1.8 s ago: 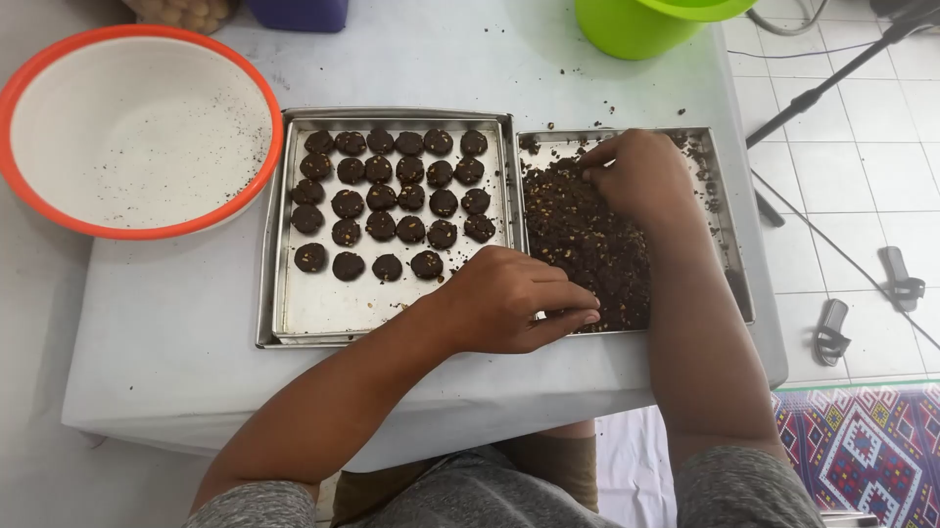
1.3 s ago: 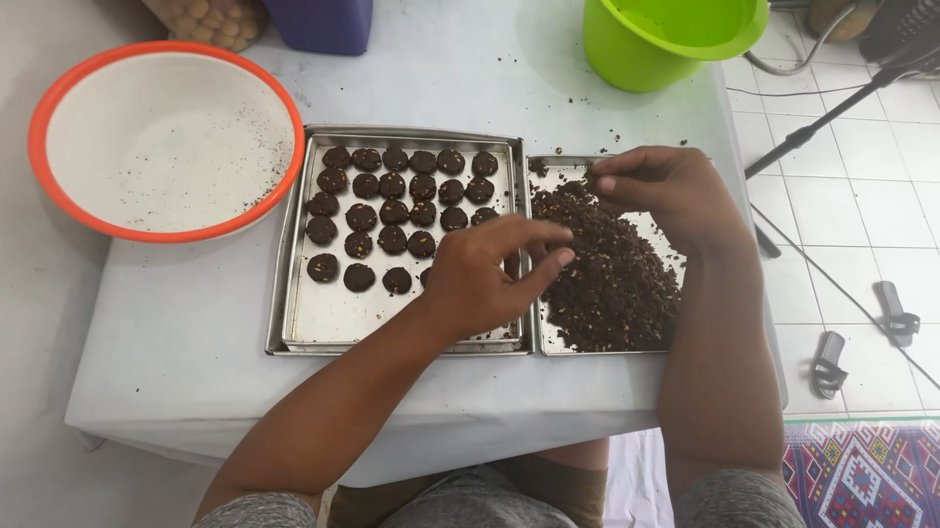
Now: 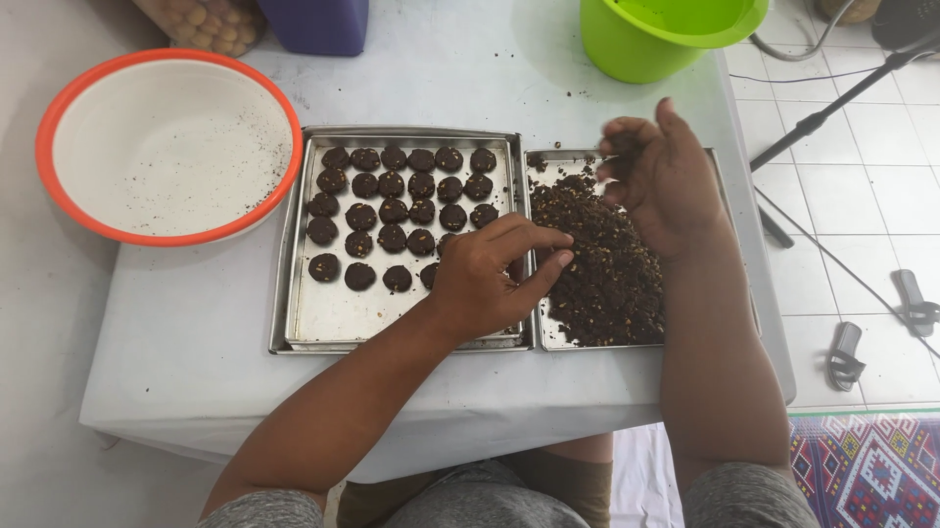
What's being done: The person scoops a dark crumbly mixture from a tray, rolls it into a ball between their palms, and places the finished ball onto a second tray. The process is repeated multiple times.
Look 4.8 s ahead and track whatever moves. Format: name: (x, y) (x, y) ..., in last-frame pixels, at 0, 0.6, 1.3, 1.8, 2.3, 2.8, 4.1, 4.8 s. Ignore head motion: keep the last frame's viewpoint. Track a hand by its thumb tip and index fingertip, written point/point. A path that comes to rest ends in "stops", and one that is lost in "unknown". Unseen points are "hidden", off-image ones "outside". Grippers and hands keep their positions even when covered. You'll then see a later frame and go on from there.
dark cookie dough portion: (624, 151) (651, 131) hidden hidden hidden hidden hidden (697, 253)
left hand: (563, 253)/(568, 242) (557, 252)/(563, 224) (558, 256)/(563, 209) (532, 238)/(539, 216) (561, 267)/(553, 208) (591, 277)/(587, 218) (577, 271)/(584, 240) (572, 269)/(574, 234)
right hand: (667, 107)/(609, 131) (665, 131)/(644, 105) (597, 155)/(529, 206) (564, 171)/(500, 214) (557, 186)/(513, 234) (568, 201)/(582, 190) (697, 287)/(669, 257) (703, 256)/(689, 235)

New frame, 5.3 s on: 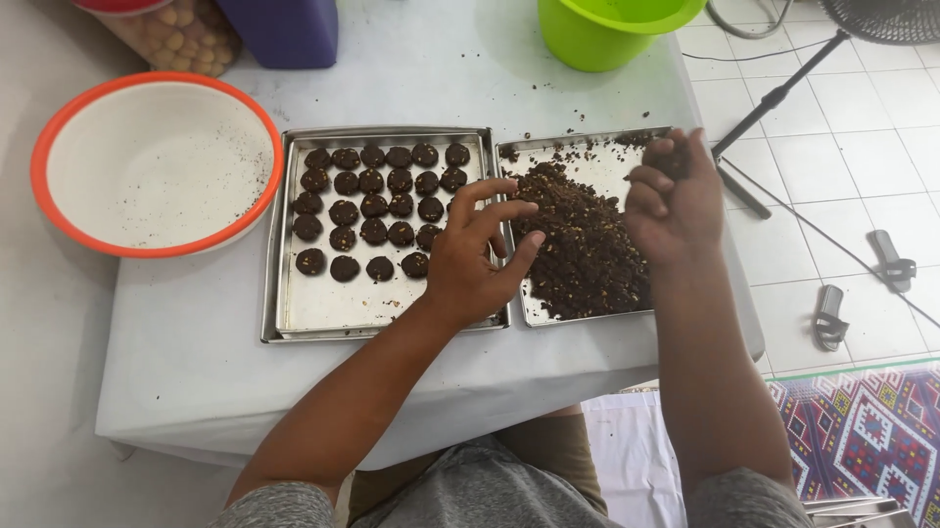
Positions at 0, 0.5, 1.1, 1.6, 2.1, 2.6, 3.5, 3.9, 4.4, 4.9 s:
dark cookie dough portion: (671, 160) (646, 153) (615, 144) (592, 135) (565, 123) (473, 168) (436, 159) (450, 148) (492, 154) (498, 155)
left hand: (535, 236)/(534, 212) (579, 192)/(585, 185) (690, 356)/(741, 333) (588, 206)/(584, 164) (491, 129)/(509, 118) (452, 137)/(505, 178) (418, 153)/(419, 129) (448, 137)/(447, 119) (475, 151)/(495, 123) (507, 164)/(495, 130)
right hand: (699, 137)/(675, 135) (694, 48)/(686, 92) (604, 132)/(613, 122) (632, 89)/(627, 152) (548, 133)/(556, 100) (490, 212)/(470, 191) (492, 196)/(480, 178) (478, 182)/(472, 155) (507, 164)/(509, 140) (513, 160)/(513, 130)

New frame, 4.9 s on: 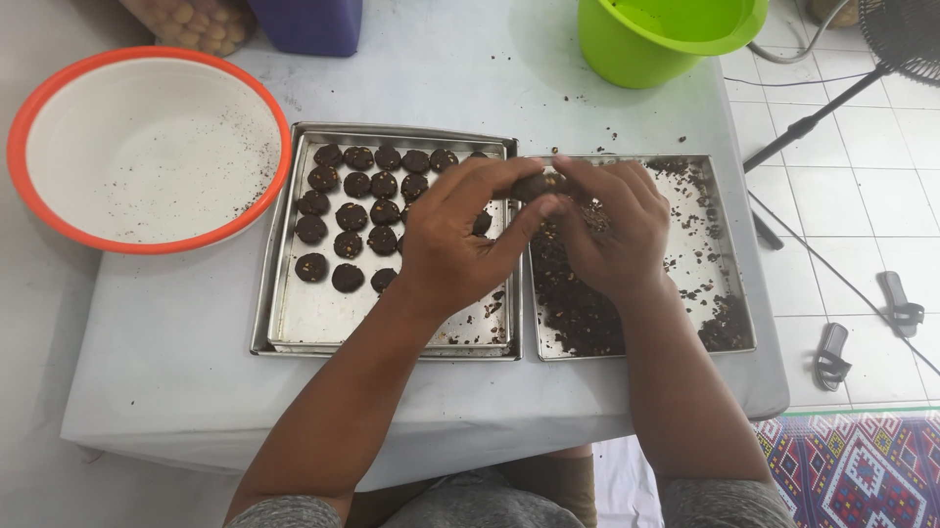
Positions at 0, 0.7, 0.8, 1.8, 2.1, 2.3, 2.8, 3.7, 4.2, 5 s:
dark cookie dough portion: (539, 186) (529, 189) (529, 186) (515, 192) (530, 190) (541, 190) (544, 185) (411, 182) (402, 195) hidden
left hand: (552, 202)/(542, 161) (545, 196)/(543, 165) (543, 196)/(542, 168) (537, 203)/(543, 179) (548, 195)/(550, 173) (537, 178)/(537, 162) (526, 171)/(549, 174) (377, 127)/(430, 180) (390, 138)/(405, 211) (421, 133)/(445, 201)
right hand: (552, 191)/(556, 158) (543, 197)/(556, 164) (543, 197)/(552, 174) (602, 188)/(595, 185) (594, 199)/(594, 151) (555, 199)/(564, 140) (537, 205)/(552, 167) (558, 241)/(568, 235) (459, 361)/(481, 341) (483, 336)/(492, 331)

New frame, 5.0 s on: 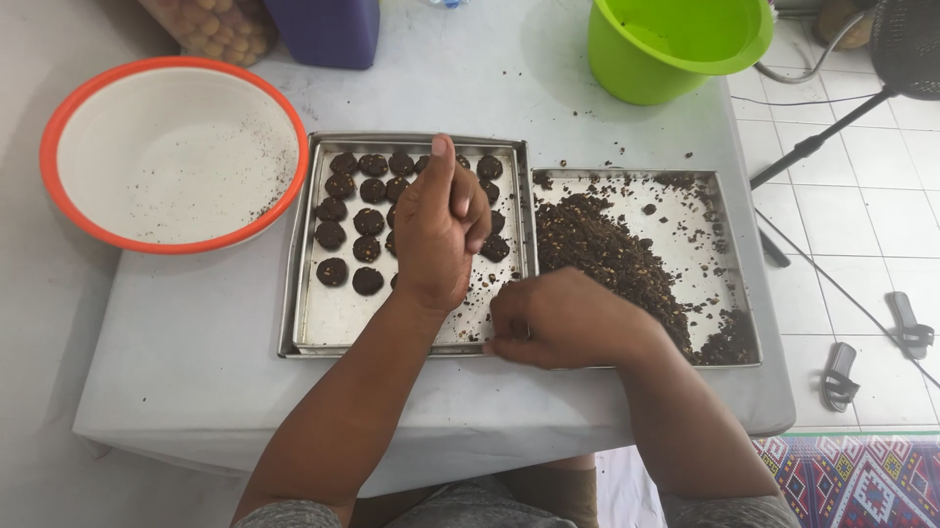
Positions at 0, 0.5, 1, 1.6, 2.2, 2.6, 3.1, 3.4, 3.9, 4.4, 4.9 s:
left hand: (438, 144)/(459, 210) (470, 166)/(531, 148) (394, 166)/(484, 134) (433, 169)/(542, 148) (438, 174)/(547, 135) (336, 166)/(437, 83) (408, 187)/(479, 115) (326, 185)/(397, 90) (350, 170)/(413, 94) (446, 164)/(488, 127) (521, 194)/(534, 167)
right hand: (492, 343)/(501, 339) (504, 243)/(492, 204) (486, 256)/(467, 238) (501, 292)/(489, 215) (494, 313)/(504, 211) (469, 312)/(458, 230) (488, 350)/(480, 253) (482, 344)/(484, 209) (475, 376)/(452, 248) (464, 359)/(457, 251) (537, 262)/(634, 164)

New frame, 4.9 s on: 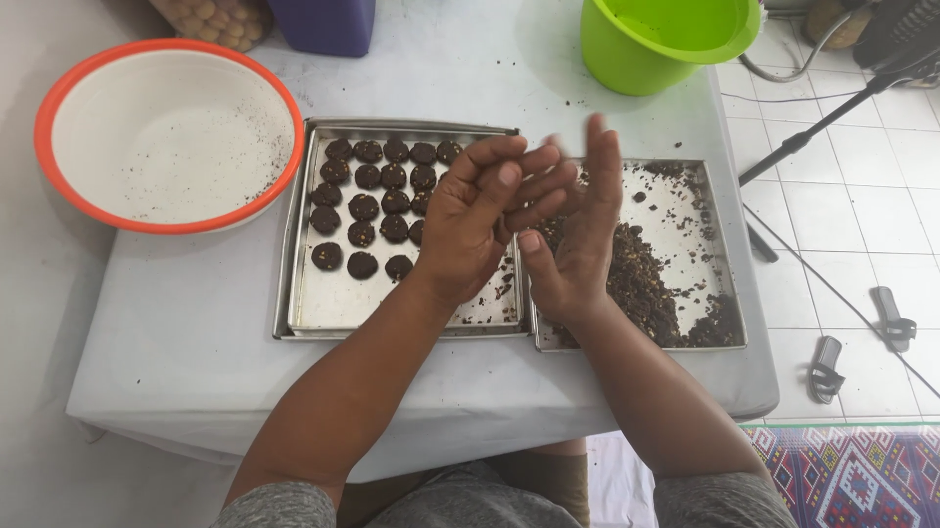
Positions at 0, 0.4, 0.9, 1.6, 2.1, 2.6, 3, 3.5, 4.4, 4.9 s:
dark cookie dough portion: hidden (496, 234) (489, 245) (468, 237) (473, 225) (481, 245) (487, 244) (484, 245) (489, 241) (457, 209)
left hand: (510, 168)/(523, 143) (504, 176)/(537, 139) (433, 163)/(549, 149) (375, 157)/(462, 122) (412, 157)/(499, 136) (428, 174)/(513, 157) (421, 166)/(506, 165) (411, 164)/(525, 163) (409, 159)/(538, 117) (360, 151)/(449, 85)
right hand: (526, 234)/(619, 137) (510, 241)/(487, 201) (500, 238)/(467, 201) (467, 254)/(476, 224) (474, 236)/(491, 232) (493, 253)/(545, 176) (493, 262)/(486, 201) (484, 261)/(477, 248) (486, 242)/(486, 215) (530, 227)/(546, 147)

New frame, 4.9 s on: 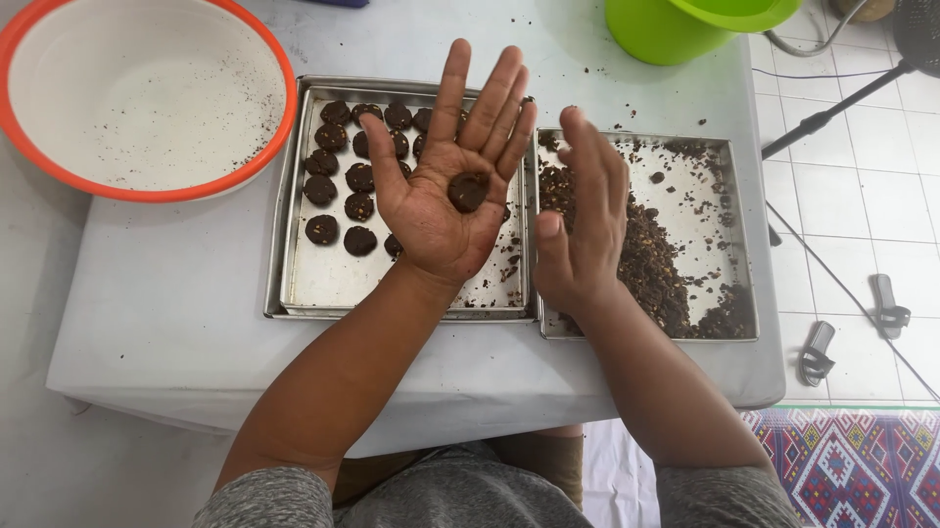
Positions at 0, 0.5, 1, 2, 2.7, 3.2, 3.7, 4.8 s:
dark cookie dough portion: (468, 191) hidden hidden (509, 189) (493, 183) (500, 179) (497, 206) (472, 254)
left hand: (362, 120)/(466, 46) (373, 126)/(466, 56) (373, 122)/(471, 56) (404, 132)/(478, 63) (394, 123)/(502, 77) (401, 130)/(485, 65) (475, 161)/(464, 124) (406, 147)/(388, 127)
right hand: (553, 218)/(575, 125) (475, 286)/(456, 182) (479, 295)/(461, 190) (522, 207)/(523, 176) (500, 205)/(506, 178) (497, 206)/(513, 169) (517, 199)/(502, 192) (475, 260)/(469, 251)

